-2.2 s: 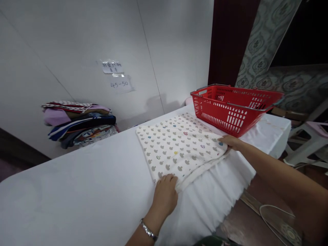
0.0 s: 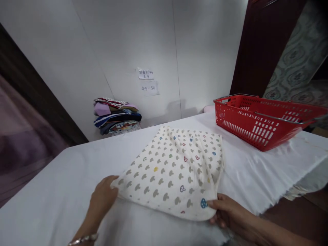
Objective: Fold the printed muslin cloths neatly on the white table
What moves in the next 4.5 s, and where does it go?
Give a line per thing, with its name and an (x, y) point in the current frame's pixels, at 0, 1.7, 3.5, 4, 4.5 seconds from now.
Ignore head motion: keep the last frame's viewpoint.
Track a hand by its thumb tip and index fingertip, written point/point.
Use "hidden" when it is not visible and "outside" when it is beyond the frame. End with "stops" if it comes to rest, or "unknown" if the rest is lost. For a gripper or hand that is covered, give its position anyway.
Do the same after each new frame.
cream mushroom-print muslin cloth: (177, 164) (174, 164) (179, 148) (171, 153) (155, 96)
right hand: (206, 203)/(203, 204) (205, 127)/(208, 125) (223, 127)/(221, 127) (213, 109)/(210, 111) (205, 82)/(206, 80)

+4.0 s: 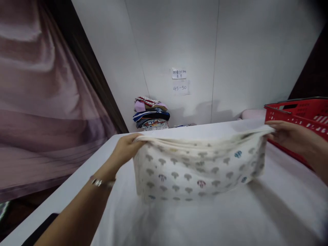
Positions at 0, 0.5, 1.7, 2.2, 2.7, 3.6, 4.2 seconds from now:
cream mushroom-print muslin cloth: (197, 167) (188, 99) (191, 164) (193, 162) stops
left hand: (145, 140)/(147, 139) (129, 93)/(129, 93) (156, 205)/(161, 194) (182, 195)/(184, 194) (182, 193)/(182, 193) (182, 193)/(181, 194) (176, 195)/(181, 195)
right hand: (265, 119)/(261, 122) (262, 82)/(264, 78) (246, 196)/(243, 189) (225, 199)/(218, 195) (224, 193)/(217, 190) (224, 192)/(217, 191) (232, 195)/(220, 189)

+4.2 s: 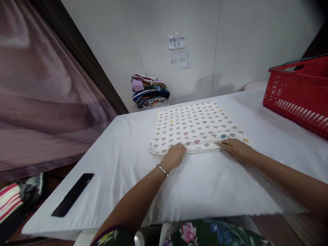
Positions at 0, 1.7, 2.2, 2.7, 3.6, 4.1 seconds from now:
cream mushroom-print muslin cloth: (195, 126) (186, 85) (190, 123) (192, 128) stops
left hand: (181, 153)/(185, 153) (146, 77)/(150, 76) (162, 145)/(166, 146) (157, 158)/(164, 154) (200, 154)/(203, 152) (207, 147)/(207, 149)
right hand: (228, 148)/(218, 146) (240, 62)/(233, 59) (238, 136)/(233, 138) (246, 153)/(239, 150) (251, 143)/(257, 150) (252, 149)/(248, 147)

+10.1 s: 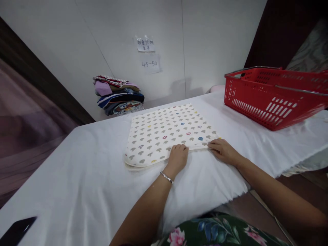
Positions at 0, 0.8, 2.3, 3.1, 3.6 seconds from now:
cream mushroom-print muslin cloth: (168, 132) (169, 133) (175, 134) (175, 136) (174, 137)
left hand: (186, 152)/(189, 151) (187, 159)/(193, 159) (189, 160)/(191, 160) (141, 171)/(146, 169) (138, 175)/(146, 165)
right hand: (212, 150)/(207, 147) (220, 149)/(213, 148) (197, 160)/(193, 159) (197, 160)/(191, 159) (194, 160)/(188, 161)

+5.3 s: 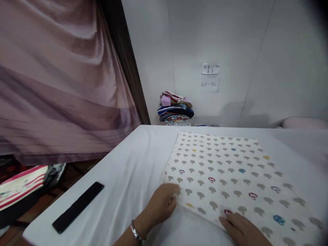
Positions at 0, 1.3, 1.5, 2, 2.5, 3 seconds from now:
cream mushroom-print muslin cloth: (225, 176) (220, 171) (218, 171) (218, 170) (218, 170) hidden
left hand: (176, 198)/(184, 192) (202, 194)/(202, 175) (201, 195)/(201, 176) (202, 196)/(201, 177) (197, 146)/(193, 140) unknown
right hand: (230, 245)/(218, 219) (214, 151)/(214, 145) (219, 145)/(220, 141) (220, 142)/(221, 138) (238, 145)/(239, 140) unknown

